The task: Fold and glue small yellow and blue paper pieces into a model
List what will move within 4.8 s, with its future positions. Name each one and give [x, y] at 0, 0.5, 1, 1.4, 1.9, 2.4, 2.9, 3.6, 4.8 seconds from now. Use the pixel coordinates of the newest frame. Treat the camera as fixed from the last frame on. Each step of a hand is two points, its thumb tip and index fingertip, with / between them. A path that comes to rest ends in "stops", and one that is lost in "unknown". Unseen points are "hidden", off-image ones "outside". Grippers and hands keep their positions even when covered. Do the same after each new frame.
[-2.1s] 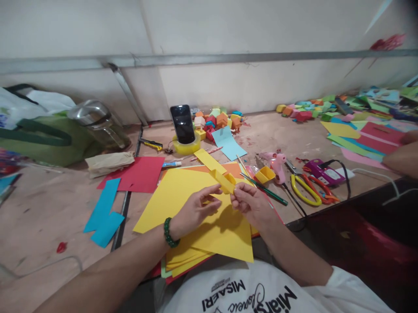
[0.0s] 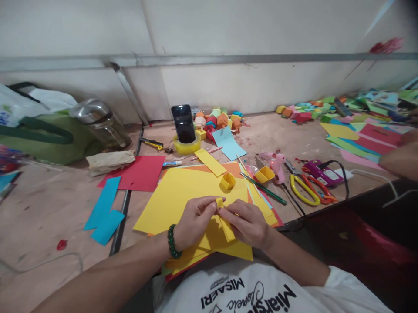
folded yellow paper piece: [224, 221] [219, 215] [221, 209] [228, 206] [225, 205] [232, 217] [226, 218] [221, 209] [230, 211]
left hand: [219, 202]/[228, 206] [220, 204]/[229, 207] [222, 207]/[224, 219] [212, 191]/[228, 192] [216, 208]/[220, 216] [222, 208]/[226, 219] [223, 209]/[233, 207] [225, 209]/[229, 218] [217, 213]/[220, 219]
right hand: [228, 217]/[215, 209] [228, 208]/[224, 205] [224, 204]/[224, 209] [238, 189]/[240, 198] [219, 208]/[221, 201] [234, 214]/[221, 212] [233, 214]/[217, 206] [227, 207]/[222, 208] [230, 208]/[220, 211]

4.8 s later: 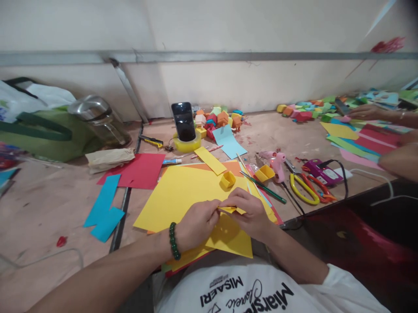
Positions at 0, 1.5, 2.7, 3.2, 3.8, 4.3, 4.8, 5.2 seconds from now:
folded yellow paper piece: [230, 210] [223, 205] [226, 205] [223, 208] [219, 211] [220, 210] [221, 208] [224, 206]
left hand: [217, 211]/[220, 217] [222, 211]/[221, 222] [220, 209]/[223, 219] [220, 209]/[218, 221] [217, 207]/[217, 223] [220, 213]/[221, 225] [227, 206]/[231, 206] [230, 210]/[227, 216]
right hand: [230, 206]/[221, 209] [225, 208]/[225, 212] [224, 205]/[224, 207] [229, 206]/[222, 209] [228, 214]/[216, 205] [223, 210]/[224, 214] [223, 206]/[223, 212] [226, 205]/[227, 212]

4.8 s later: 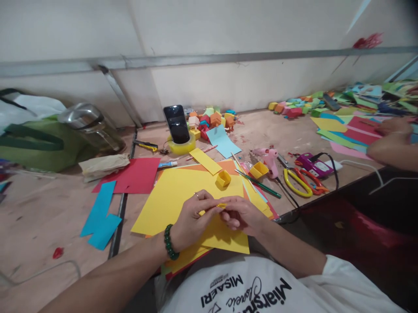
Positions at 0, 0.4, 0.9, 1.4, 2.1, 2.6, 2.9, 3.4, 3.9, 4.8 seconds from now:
folded yellow paper piece: [217, 207] [219, 205] [219, 208] [219, 201] [218, 198] [217, 200] [217, 202] [220, 205] [223, 214] [214, 197]
scissors with yellow and orange handles: [297, 177] [297, 177] [297, 177] [309, 176] [328, 173] [290, 217] [258, 216] [260, 220] [268, 219] hidden
left hand: [221, 205]/[227, 205] [225, 208]/[223, 214] [227, 212]/[224, 214] [226, 204]/[221, 207] [222, 201]/[220, 203] [223, 204]/[221, 206] [224, 208]/[222, 209] [227, 211]/[224, 214] [227, 213]/[225, 213] [218, 199]/[216, 201]

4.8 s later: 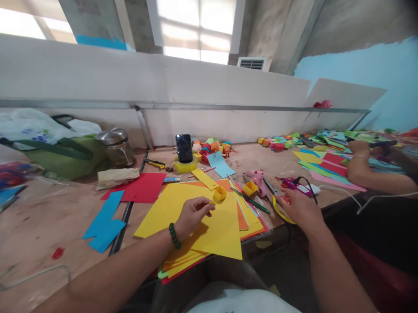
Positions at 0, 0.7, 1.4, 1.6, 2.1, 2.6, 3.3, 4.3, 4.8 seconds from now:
folded yellow paper piece: [212, 203] [217, 211] [218, 206] [217, 204] [219, 206] [216, 204] [209, 200] [195, 191] [195, 191]
small yellow paper box: [219, 195] [219, 195] [219, 195] [219, 195] [219, 195] [219, 195] [219, 195] [207, 205] [199, 208]
left hand: [216, 203]/[213, 208] [222, 213]/[221, 214] [221, 205]/[217, 204] [216, 199]/[213, 198] [212, 195]/[215, 195] [221, 204]/[212, 210] [213, 200]/[212, 195] [212, 213]/[212, 197] [212, 206]/[209, 194]

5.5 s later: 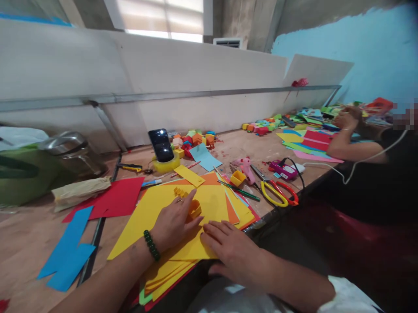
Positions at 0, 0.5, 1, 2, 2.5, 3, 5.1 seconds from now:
small yellow paper box: [195, 210] [196, 199] stops
flat yellow paper strip: [189, 176] [189, 176] [189, 176] [189, 176] [189, 174] [172, 158] [203, 224]
long blue paper strip: [67, 242] [67, 242] [67, 242] [67, 242] [67, 242] [67, 242] [87, 215]
stack of colored paper sheets: [176, 224] [186, 221] [186, 216] [188, 217] [186, 223] stops
left hand: [199, 214]/[196, 191] [184, 191]/[182, 189] [169, 177]/[173, 184] [158, 219]/[161, 218] [193, 185]/[195, 186] [167, 158]/[164, 160] [91, 220]/[84, 224]
right hand: [206, 262]/[199, 235] [223, 224]/[212, 222] [238, 216]/[220, 211] [230, 220]/[215, 214] [229, 221]/[216, 213] [227, 222]/[216, 212] [220, 222]/[217, 224]

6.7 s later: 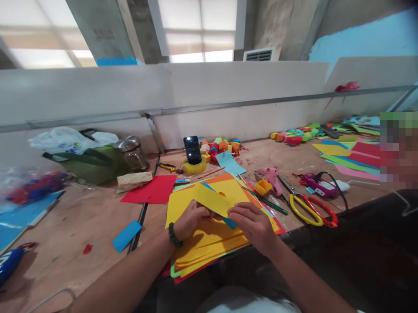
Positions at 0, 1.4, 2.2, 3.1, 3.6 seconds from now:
flat yellow paper strip: [213, 200] [230, 212] stops
long blue paper strip: [221, 209] [230, 219] [228, 219] hidden hidden
left hand: [215, 210]/[218, 207] [219, 208]/[216, 205] [220, 207]/[209, 215] stops
right hand: [237, 216]/[227, 217] [242, 205]/[244, 193] [245, 204]/[247, 190] [246, 206]/[251, 189] [246, 206]/[251, 190]

